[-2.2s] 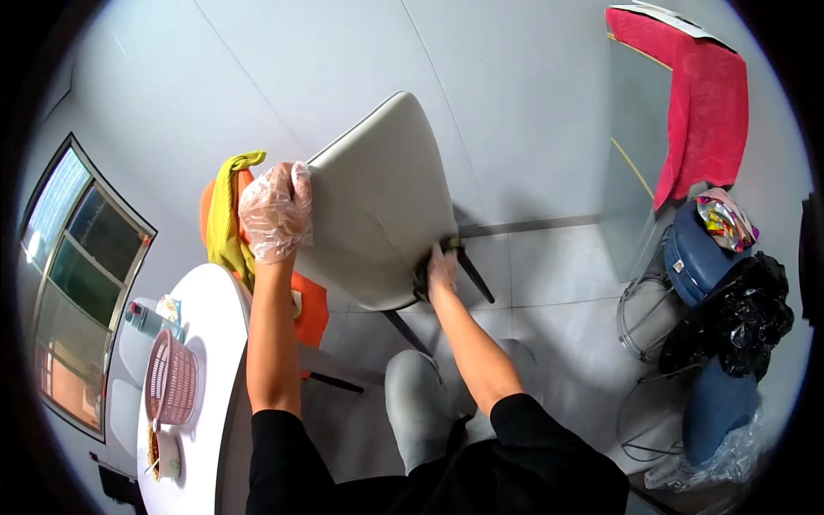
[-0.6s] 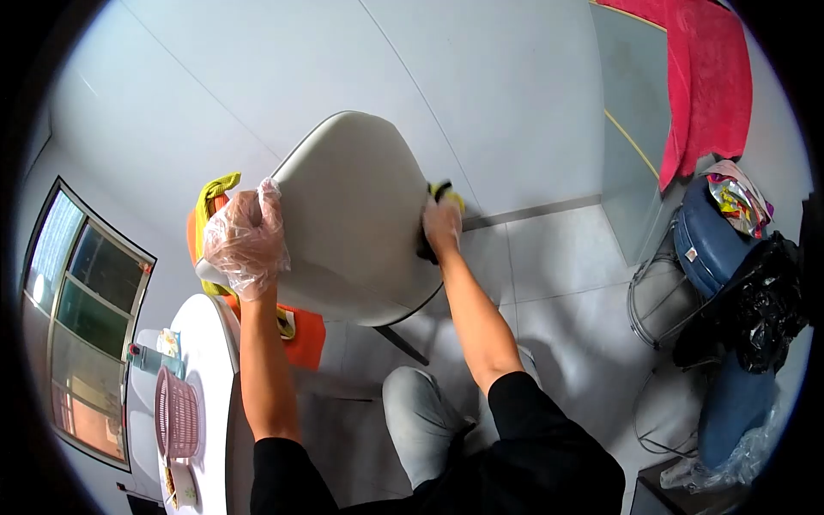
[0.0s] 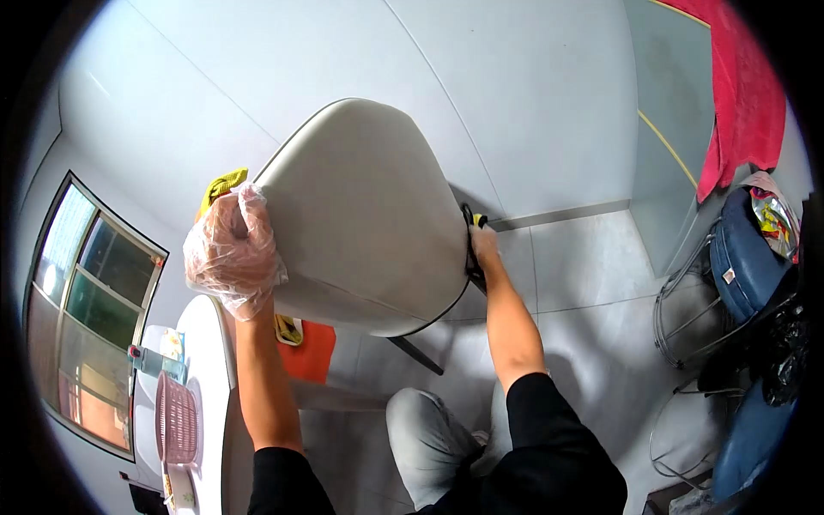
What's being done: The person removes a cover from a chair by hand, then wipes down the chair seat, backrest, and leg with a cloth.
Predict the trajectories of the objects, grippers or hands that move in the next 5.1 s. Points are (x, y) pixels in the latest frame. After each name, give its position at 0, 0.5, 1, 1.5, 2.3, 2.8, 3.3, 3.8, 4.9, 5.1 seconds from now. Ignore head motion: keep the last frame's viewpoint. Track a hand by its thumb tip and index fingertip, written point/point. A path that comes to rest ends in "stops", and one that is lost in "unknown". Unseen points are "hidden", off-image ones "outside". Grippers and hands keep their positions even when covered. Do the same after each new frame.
cream padded chair: (363, 225) (352, 244) (355, 258) (327, 282) (385, 254) (442, 227) (403, 266) (476, 227) (529, 229) (529, 229)
yellow and gray cleaning cloth: (475, 238) (530, 310) (513, 338) (471, 332) (547, 60) (538, 6) (443, 249) (508, 281) (510, 355) (501, 356)
left hand: (250, 188)/(245, 204) (279, 139)/(261, 183) (412, 46)/(366, 82) (416, 113)/(374, 89) (379, 246)/(296, 233) (502, 314)/(448, 259) (427, 346)/(405, 330) (391, 332)/(411, 330) (494, 363)/(494, 349) (492, 371)/(489, 355)
right hand: (470, 221)/(471, 228) (527, 297)/(528, 302) (503, 328)/(505, 321) (453, 331)/(463, 312) (526, 45)/(548, 45) (562, 5)/outside (465, 292)/(435, 267) (521, 306)/(512, 297) (515, 339)/(514, 336) (502, 342)/(500, 341)

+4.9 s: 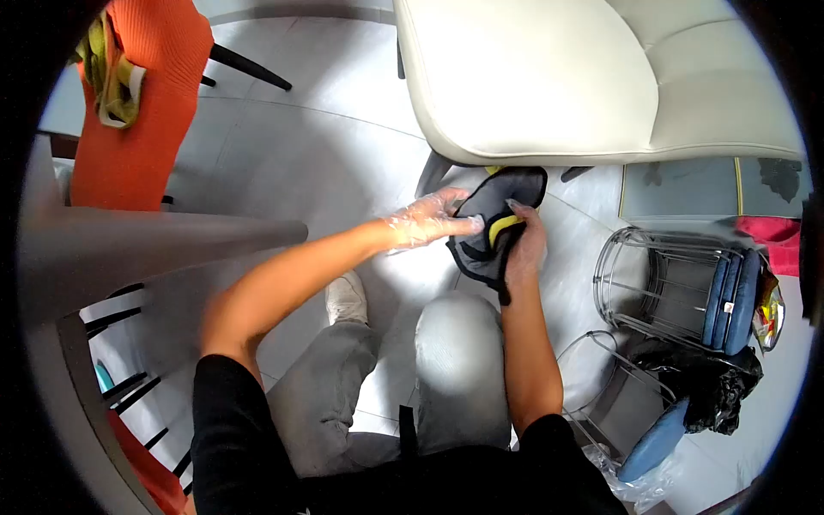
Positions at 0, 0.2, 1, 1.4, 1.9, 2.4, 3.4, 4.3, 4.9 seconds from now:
yellow and gray cleaning cloth: (496, 225) (485, 221) (448, 219) (432, 213) (425, 176) (426, 166) (430, 159) (430, 159) (435, 163)
left hand: (479, 231)/(464, 201) (464, 239)/(467, 212) (433, 249)/(430, 197) (394, 220)/(395, 208) (402, 175)/(399, 162) (404, 160)/(411, 142) (414, 145)/(430, 133) (423, 131)/(437, 121) (429, 127)/(439, 120)
right hand: (515, 205)/(510, 198) (495, 200)/(485, 195) (450, 231)/(456, 206) (457, 224)/(462, 192) (501, 148)/(493, 141) (454, 166)/(461, 146) (420, 166)/(443, 151) (449, 174)/(458, 167) (440, 162)/(452, 150)

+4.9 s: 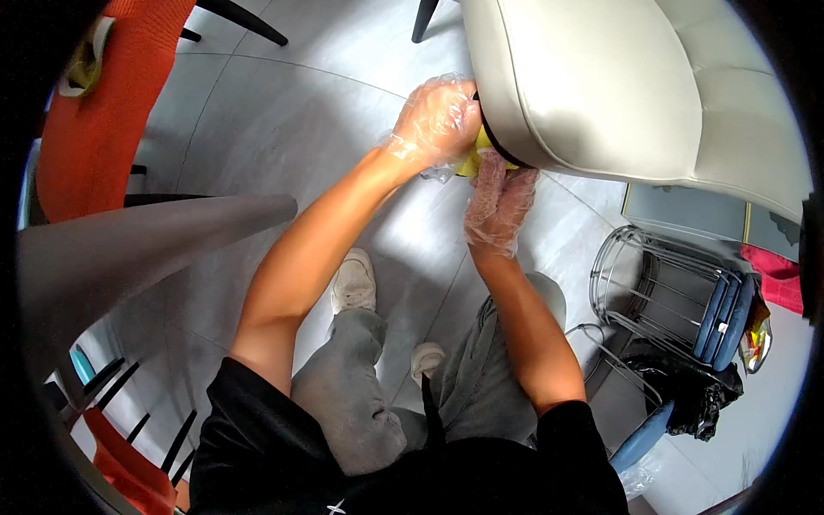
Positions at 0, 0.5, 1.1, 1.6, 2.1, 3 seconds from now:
yellow and gray cleaning cloth: (478, 152) (468, 143) (453, 152) (451, 147) (431, 164) (439, 167)
left hand: (474, 107)/(484, 100) (450, 122)/(457, 119) (444, 132)/(441, 132) (441, 135)/(439, 138) (417, 164)/(417, 153) (426, 164)/(432, 158)
right hand: (489, 154)/(501, 140) (457, 159)/(486, 145) (431, 157)/(461, 149) (437, 155)/(451, 147) (417, 175)/(436, 167) (439, 175)/(457, 149)

